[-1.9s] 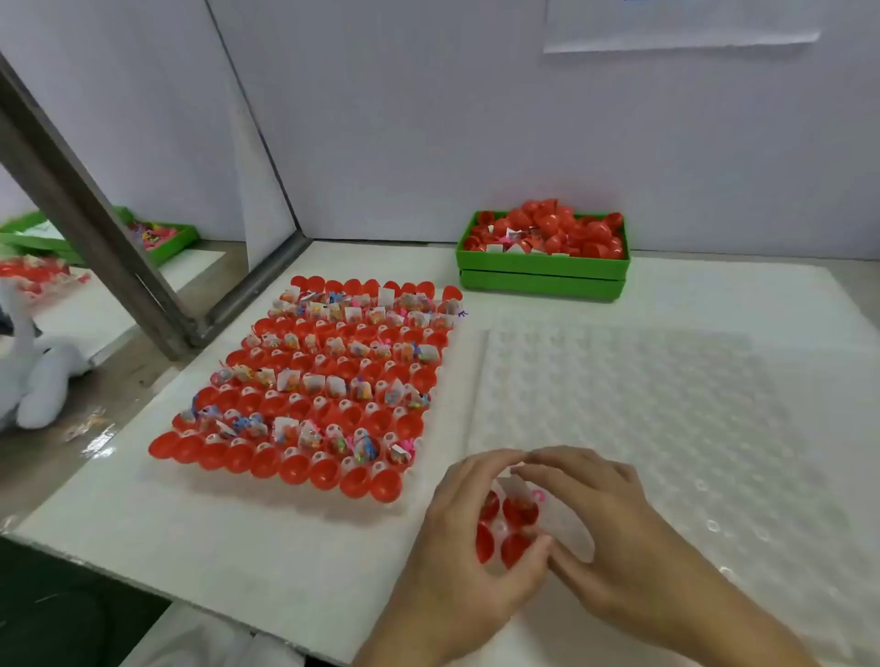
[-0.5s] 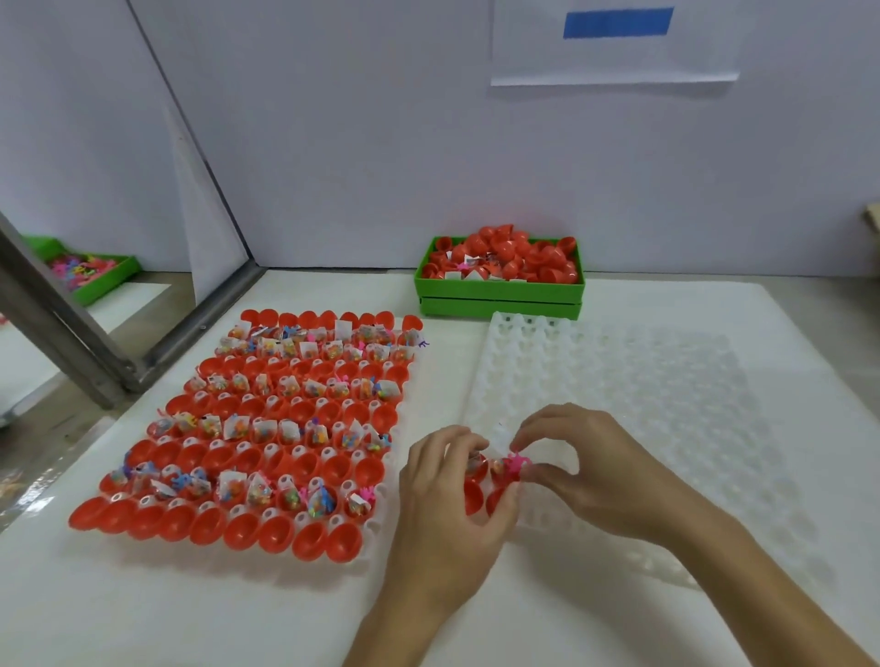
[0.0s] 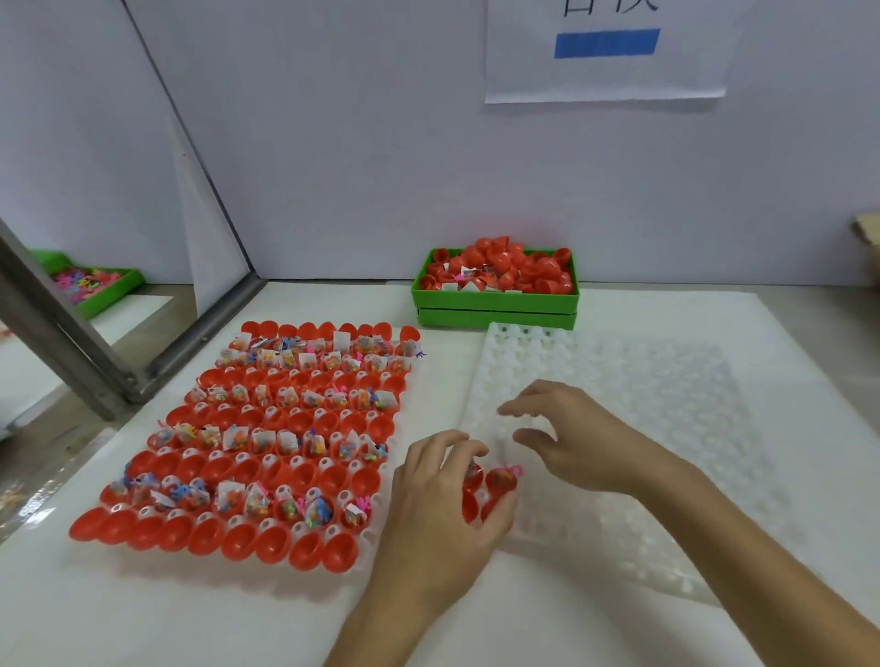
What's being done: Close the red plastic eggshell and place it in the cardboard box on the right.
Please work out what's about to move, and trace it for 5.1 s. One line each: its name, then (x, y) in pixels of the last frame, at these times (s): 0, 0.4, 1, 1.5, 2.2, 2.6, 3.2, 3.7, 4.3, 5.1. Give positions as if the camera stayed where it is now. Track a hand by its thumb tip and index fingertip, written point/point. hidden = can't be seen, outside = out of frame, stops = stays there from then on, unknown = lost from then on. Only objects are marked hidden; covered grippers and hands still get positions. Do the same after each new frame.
red plastic eggshell with pink toy: (498, 492) (498, 492) (496, 504) (503, 494) (592, 345) (585, 341) (576, 359) (577, 357) (581, 348) (587, 352)
left hand: (521, 493)/(498, 451) (523, 528)/(503, 507) (514, 522)/(504, 502) (520, 530)/(509, 498) (591, 372)/(593, 345) (577, 372)/(588, 338) (576, 387)/(590, 362) (577, 386)/(588, 360) (582, 382)/(586, 352) (585, 387)/(586, 346)
right hand: (511, 428)/(493, 406) (488, 439)/(492, 430) (487, 462)/(507, 466) (490, 462)/(498, 454) (589, 332)/(578, 318) (605, 351)/(594, 329) (591, 373)/(589, 358) (597, 366)/(582, 345) (602, 358)/(597, 322) (596, 387)/(597, 349)

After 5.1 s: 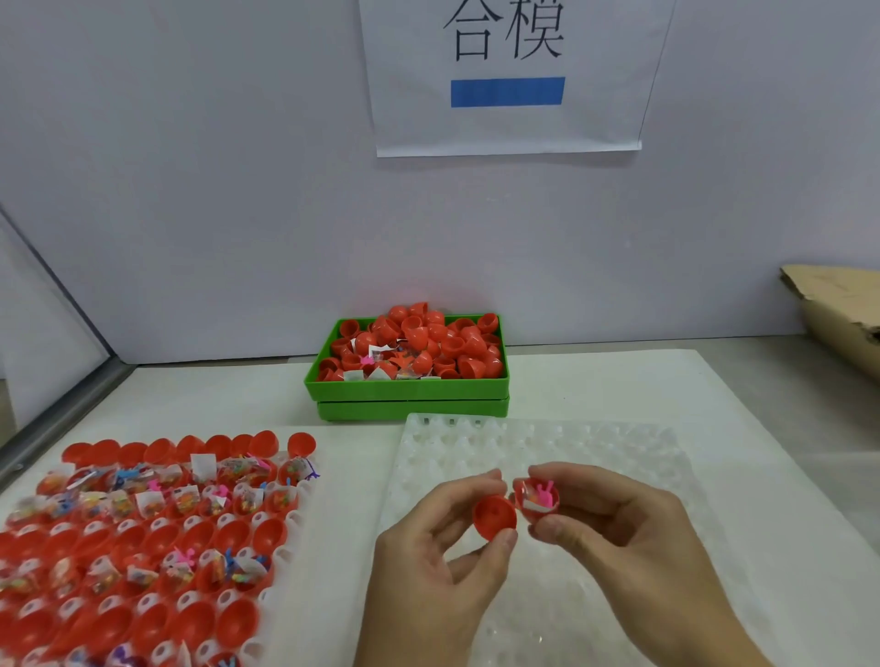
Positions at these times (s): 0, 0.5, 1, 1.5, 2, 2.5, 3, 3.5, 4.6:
red plastic eggshell with pink toy: (514, 507) (510, 525) (519, 522) (524, 526) (529, 530) (524, 530) (524, 539) stops
left hand: (518, 548)/(513, 491) (518, 550)/(514, 514) (539, 559)/(521, 510) (552, 561)/(528, 516) (553, 562)/(544, 506) (555, 581)/(529, 517) (554, 588)/(536, 526) (549, 602)/(536, 544) (541, 568)/(541, 507)
right hand: (534, 537)/(528, 494) (525, 547)/(512, 486) (532, 538)/(519, 514) (545, 537)/(510, 504) (532, 546)/(521, 505) (535, 547)/(519, 505) (540, 549)/(520, 511) (547, 545)/(519, 502) (523, 576)/(495, 518)

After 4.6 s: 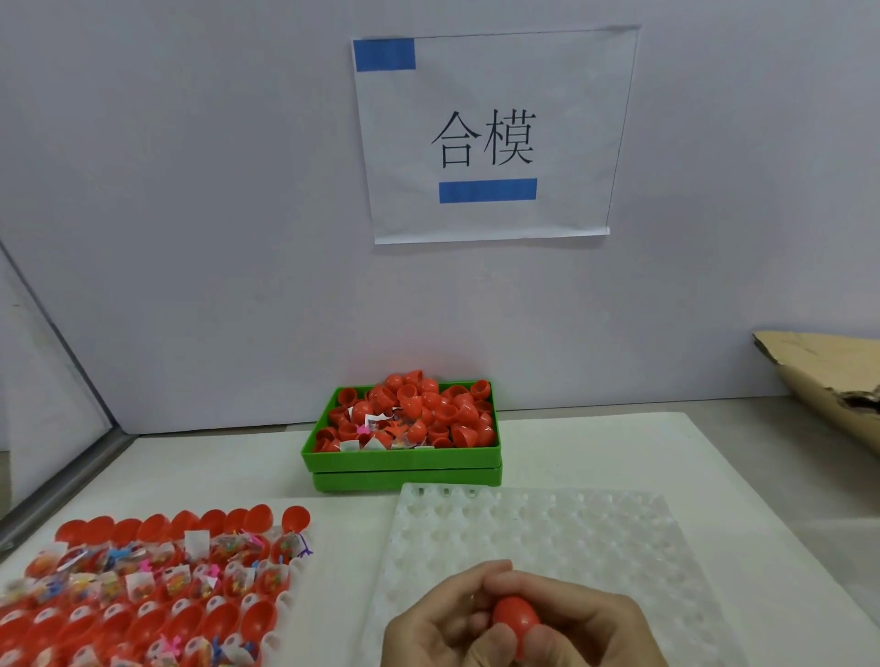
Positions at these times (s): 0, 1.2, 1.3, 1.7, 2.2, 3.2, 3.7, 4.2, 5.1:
red plastic eggshell with pink toy: (516, 622) (466, 587) (467, 586) (492, 590) (508, 597) (721, 497) (857, 423) outside hidden
left hand: (528, 653)/(527, 586) (478, 605)/(512, 596) (486, 570)/(513, 607) (530, 637)/(504, 591) (518, 633)/(515, 571) (622, 634)/outside unknown
right hand: (507, 662)/(482, 598) (509, 661)/(500, 563) (509, 644)/(495, 563) (504, 614)/(495, 579) (522, 613)/(501, 577) (747, 483)/(690, 491) unknown

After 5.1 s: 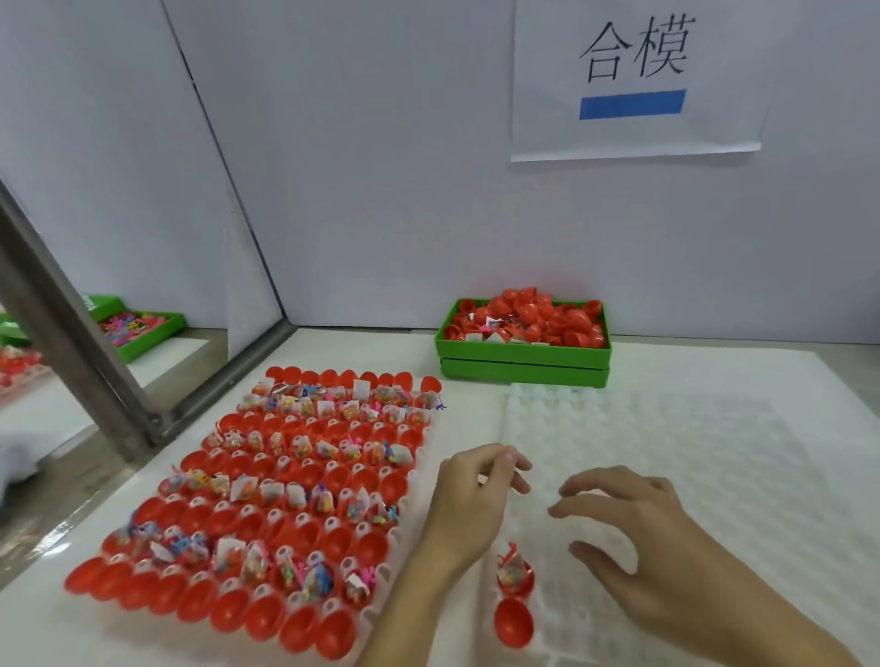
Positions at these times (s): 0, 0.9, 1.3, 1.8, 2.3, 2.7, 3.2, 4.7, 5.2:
red plastic eggshell with wrapped toy: (514, 600) (548, 520) (613, 455) (597, 451) (597, 451) (593, 463) (595, 463) (602, 450) (602, 458)
left hand: (512, 449)/(535, 471) (502, 437)/(527, 446) (615, 474)/(615, 443) (597, 471)/(603, 452) (601, 463)/(620, 425) (608, 470)/(610, 454) (614, 475)/(612, 469) (624, 468)/(616, 418) (603, 464)/(609, 446)
right hand: (560, 551)/(534, 522) (551, 527)/(557, 518) (620, 453)/(620, 453) (615, 466)/(620, 439) (610, 470)/(613, 437) (602, 476)/(607, 449) (605, 471)/(611, 452) (618, 460)/(615, 445) (609, 474)/(609, 442)

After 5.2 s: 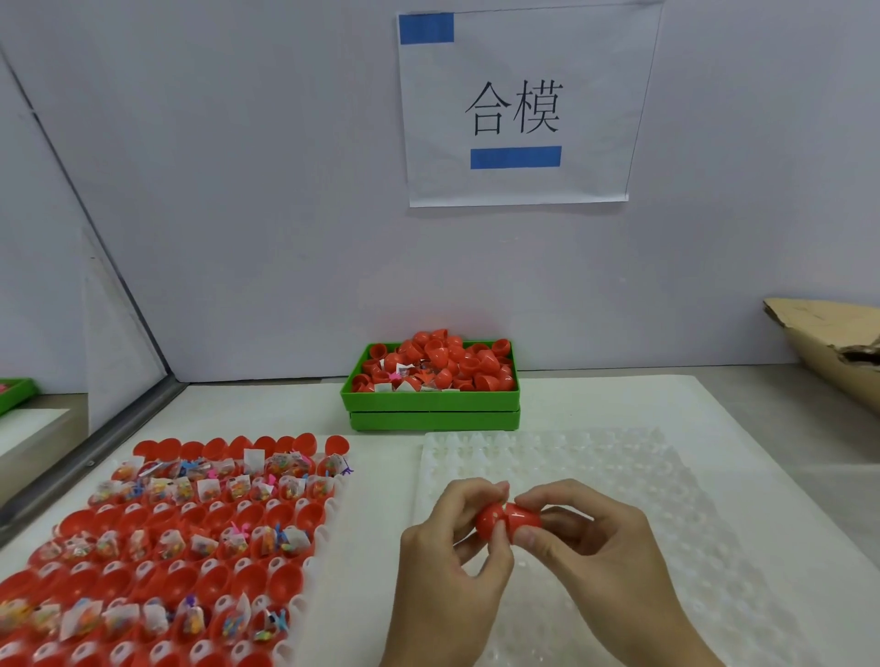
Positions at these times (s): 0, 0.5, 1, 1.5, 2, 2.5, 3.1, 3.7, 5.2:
left hand: (509, 529)/(513, 510) (503, 528)/(511, 497) (504, 536)/(510, 514) (518, 540)/(522, 497) (533, 552)/(519, 494) (522, 553)/(523, 503) (506, 536)/(491, 486) (507, 535)/(503, 491) (505, 521)/(510, 488)
right hand: (513, 544)/(512, 506) (520, 535)/(517, 499) (515, 540)/(508, 502) (527, 525)/(521, 495) (525, 534)/(514, 499) (531, 526)/(518, 497) (504, 499)/(497, 493) (512, 513)/(509, 500) (513, 502)/(480, 496)

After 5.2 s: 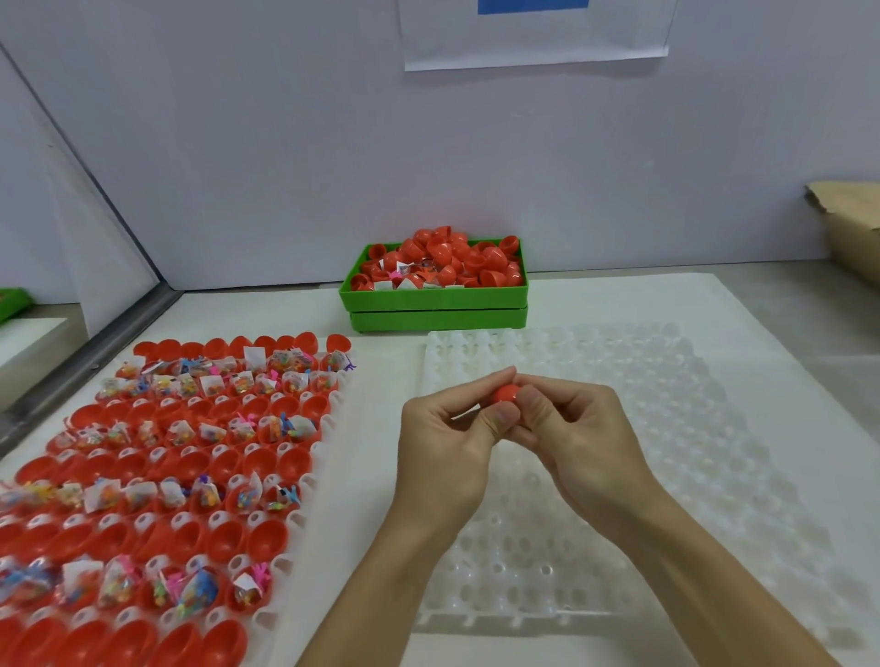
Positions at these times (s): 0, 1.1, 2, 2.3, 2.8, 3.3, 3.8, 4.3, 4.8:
red plastic eggshell with wrapped toy: (507, 399) (511, 398) (432, 368) (474, 394) (516, 371) (555, 368) (722, 286) outside hidden
left hand: (511, 403)/(518, 369) (498, 408)/(503, 382) (402, 346)/(446, 358) (467, 354)/(481, 389) (526, 394)/(505, 334) (561, 381)/(555, 319) (531, 391)/(518, 358) (529, 390)/(523, 353) (443, 366)/(434, 345)
right hand: (521, 379)/(486, 376) (511, 408)/(518, 382) (517, 384)/(513, 358) (460, 434)/(470, 364) (530, 369)/(504, 353) (551, 363)/(547, 345) (722, 277)/(711, 278) (860, 188)/(862, 180) (661, 384)/(667, 337)

